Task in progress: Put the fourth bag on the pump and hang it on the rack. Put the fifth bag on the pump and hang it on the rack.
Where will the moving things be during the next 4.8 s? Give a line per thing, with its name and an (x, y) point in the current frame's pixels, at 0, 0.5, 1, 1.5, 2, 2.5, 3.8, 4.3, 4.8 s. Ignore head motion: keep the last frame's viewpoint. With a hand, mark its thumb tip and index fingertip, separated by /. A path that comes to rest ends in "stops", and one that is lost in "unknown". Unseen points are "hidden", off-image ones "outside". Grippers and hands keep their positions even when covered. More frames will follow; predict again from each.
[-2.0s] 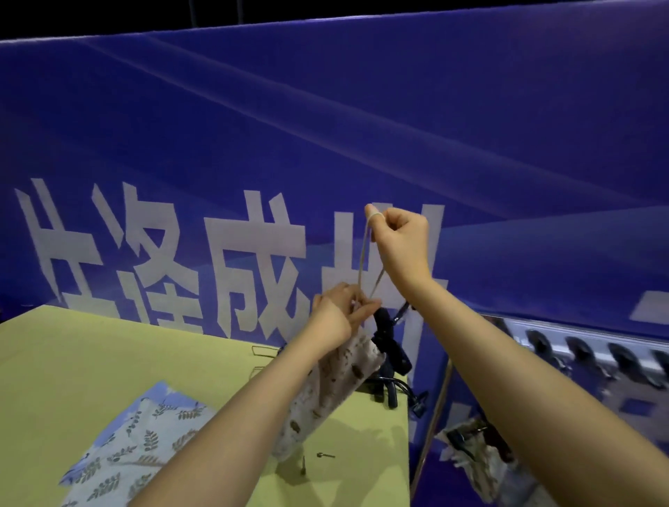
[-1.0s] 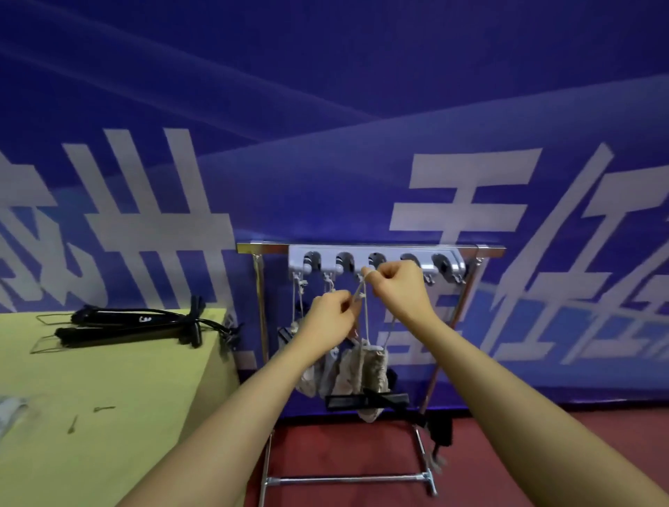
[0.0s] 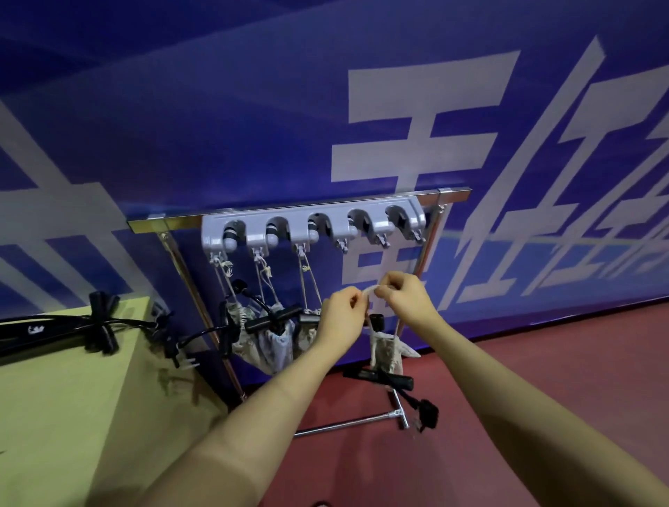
cream patterned drawstring bag: (388, 352) (348, 313) (345, 322) (345, 322) (345, 322) hidden hidden hidden hidden
black hand pump: (383, 378) (327, 324) (358, 325) (358, 325) (358, 325) hidden hidden hidden hidden
left hand: (365, 293)/(365, 311) (331, 250)/(335, 265) (321, 269)/(327, 274) (223, 333)/(233, 338) outside outside outside outside outside
right hand: (377, 289)/(387, 297) (350, 243)/(347, 249) (357, 278)/(357, 286) (266, 326)/(266, 340) (37, 407)/(30, 421) outside outside outside outside

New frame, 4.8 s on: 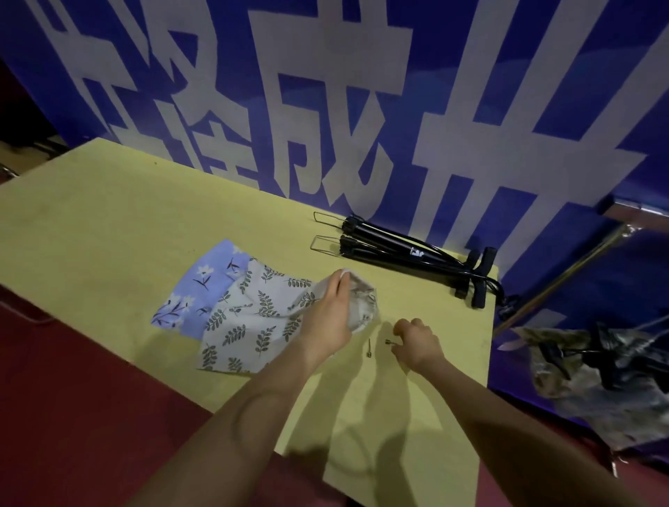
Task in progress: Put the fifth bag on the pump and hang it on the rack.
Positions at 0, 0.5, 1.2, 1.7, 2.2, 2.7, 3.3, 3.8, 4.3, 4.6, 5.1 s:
white leaf-print drawstring bag: (263, 319) (262, 314) (264, 298) (263, 310) (266, 306) (274, 285) (271, 289) (274, 291) (297, 310) (299, 303) (312, 309)
black hand pump: (402, 262) (402, 262) (402, 262) (399, 262) (414, 247) (441, 248) (414, 289) (433, 255) (381, 178) (358, 176) (339, 185)
small metal inflation needle: (392, 343) (384, 302) hidden hidden hidden hidden hidden hidden hidden hidden hidden
left hand: (345, 326)/(346, 267) (333, 314)/(343, 257) (329, 277)/(338, 224) (348, 266)/(342, 242) (347, 262)/(344, 235) (356, 267)/(342, 213) (329, 282)/(336, 216) (350, 281)/(342, 262) (345, 236)/(315, 223) (329, 234)/(300, 226) (315, 250)/(296, 229)
right hand: (395, 343)/(396, 330) (378, 300)/(376, 303) (373, 256)/(372, 238) (405, 275)/(404, 249) (414, 255)/(407, 234) (433, 257)/(438, 242) (410, 291)/(399, 274) (392, 271)/(386, 262) (350, 259)/(370, 231) (346, 253)/(347, 259) (330, 195)/(326, 183)

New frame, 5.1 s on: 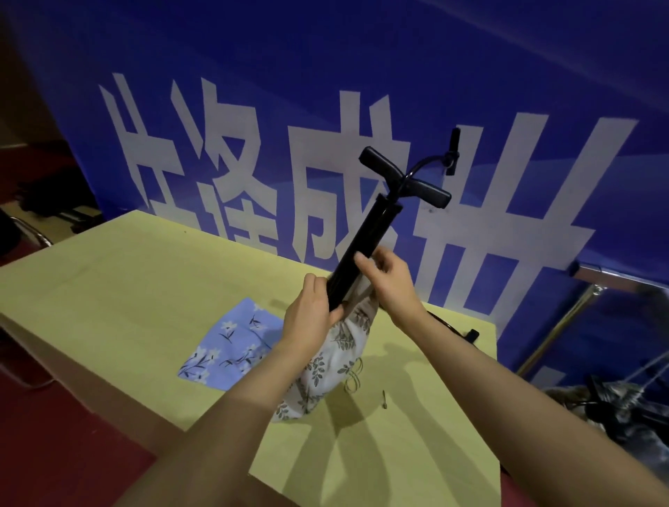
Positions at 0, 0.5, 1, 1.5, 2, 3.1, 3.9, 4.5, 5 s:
white leaf-print drawstring bag: (332, 358) (315, 374) (303, 382) (324, 366) (337, 360) (397, 390) (432, 377) outside outside
black hand pump: (363, 249) (335, 277) (323, 293) (312, 271) (341, 264) (354, 266) (424, 245) outside outside
left hand: (342, 300)/(326, 284) (301, 306)/(311, 283) (295, 303)/(341, 254) (323, 283)/(324, 260) (333, 290)/(328, 277) (373, 276)/(366, 262) (456, 262)/(433, 240) outside outside
right hand: (359, 255)/(355, 247) (327, 297)/(337, 296) (315, 326)/(327, 319) (371, 288)/(370, 283) (408, 231)/(405, 228) (369, 149)/(375, 185) (507, 93)/(494, 145) outside outside

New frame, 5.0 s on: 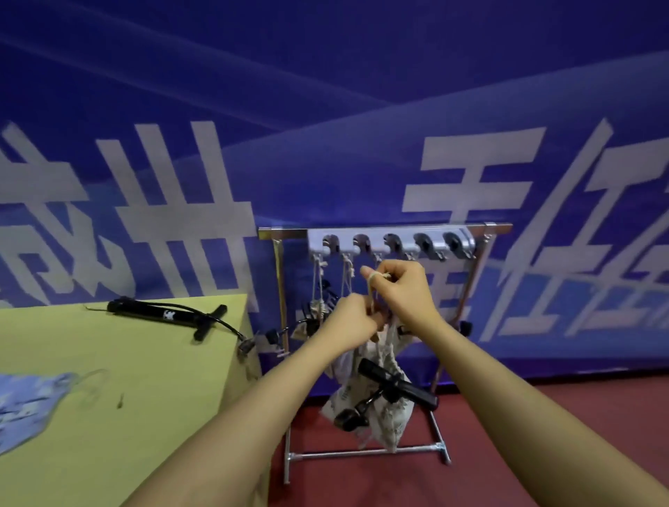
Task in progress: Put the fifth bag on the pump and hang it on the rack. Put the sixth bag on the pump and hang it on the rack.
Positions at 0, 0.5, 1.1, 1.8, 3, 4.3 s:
white leaf-print drawstring bag: (374, 402) (439, 379) (477, 323) (449, 322) hidden hidden
black hand pump: (395, 385) (458, 378) (465, 320) (444, 319) hidden hidden
blue floral drawstring bag: (26, 408) (26, 408) (26, 408) (26, 408) (26, 408) outside
left hand: (377, 315)/(371, 328) (437, 331)/(438, 342) (454, 269)/(459, 278) (430, 271)/(434, 274) (185, 320)/(196, 318) (29, 408)/(26, 413)
right hand: (361, 264)/(379, 291) (445, 307)/(455, 315) (463, 261)/(471, 265) (446, 266)/(446, 269) (219, 306)/(219, 317) (45, 391)/(48, 392)

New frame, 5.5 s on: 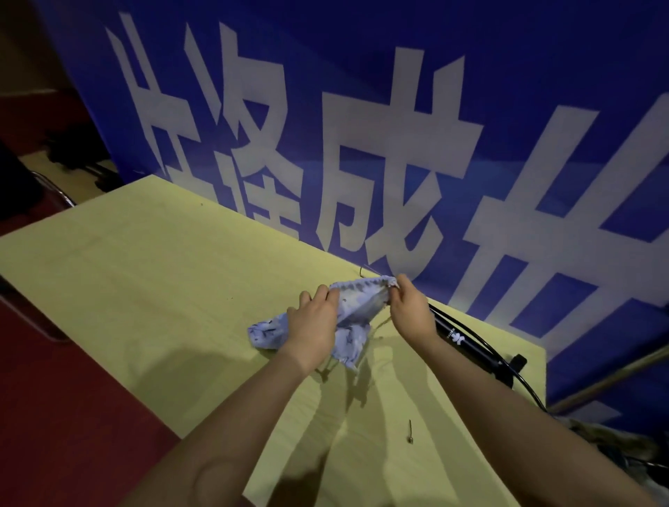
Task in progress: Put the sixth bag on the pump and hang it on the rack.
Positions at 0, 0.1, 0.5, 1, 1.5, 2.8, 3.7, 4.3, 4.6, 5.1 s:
blue floral drawstring bag: (340, 319) (340, 326) (323, 353) (339, 363) (351, 344) (370, 324) (364, 351) (363, 357) (363, 346) (376, 361)
black hand pump with white logo: (458, 338) (458, 338) (458, 338) (458, 338) (458, 338) (458, 320) (489, 390) (464, 370) (460, 338) (432, 273)
left hand: (321, 321)/(335, 287) (318, 332)/(332, 292) (349, 365)/(359, 316) (365, 384)/(371, 328) (375, 351)/(385, 298) (386, 321)/(386, 290) (385, 329)/(376, 275) (393, 349)/(416, 301) (406, 348)/(402, 321) (400, 302)/(378, 287)
right hand: (390, 284)/(393, 297) (395, 287)/(397, 301) (397, 373)/(416, 368) (413, 420)/(416, 423) (384, 340)/(381, 339) (452, 333)/(466, 318) (480, 407)/(483, 386) (451, 374)/(448, 346) (442, 357)/(440, 336) (414, 326)/(431, 304)

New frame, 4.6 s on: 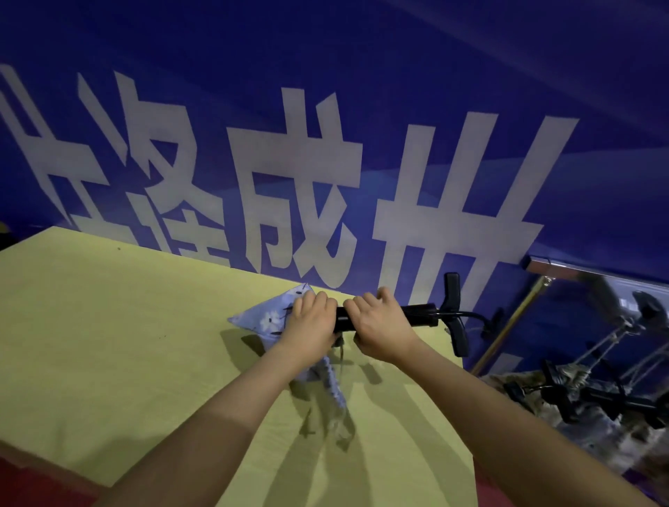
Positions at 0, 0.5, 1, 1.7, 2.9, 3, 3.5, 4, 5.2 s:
blue floral drawstring bag: (282, 329) (297, 341) (291, 343) (296, 349) (316, 365) (318, 364) (320, 347) (361, 332) outside
black hand pump with white logo: (376, 317) (344, 267) (330, 272) (332, 276) (320, 289) (322, 290) (350, 281) (357, 276) outside
left hand: (334, 336)/(327, 314) (322, 297)/(302, 288) (311, 306)/(291, 296) (311, 326)/(308, 286) (320, 250)/(311, 256) (320, 253)/(315, 261) (336, 253)/(332, 260) (348, 238)/(353, 234) outside/(660, 297)
right hand: (365, 337)/(360, 318) (339, 316)/(352, 296) (362, 283)/(353, 272) (371, 231)/(358, 242) (380, 266)/(346, 250) (391, 242)/(364, 229) (370, 167)/(370, 206) (368, 124)/(365, 167) outside

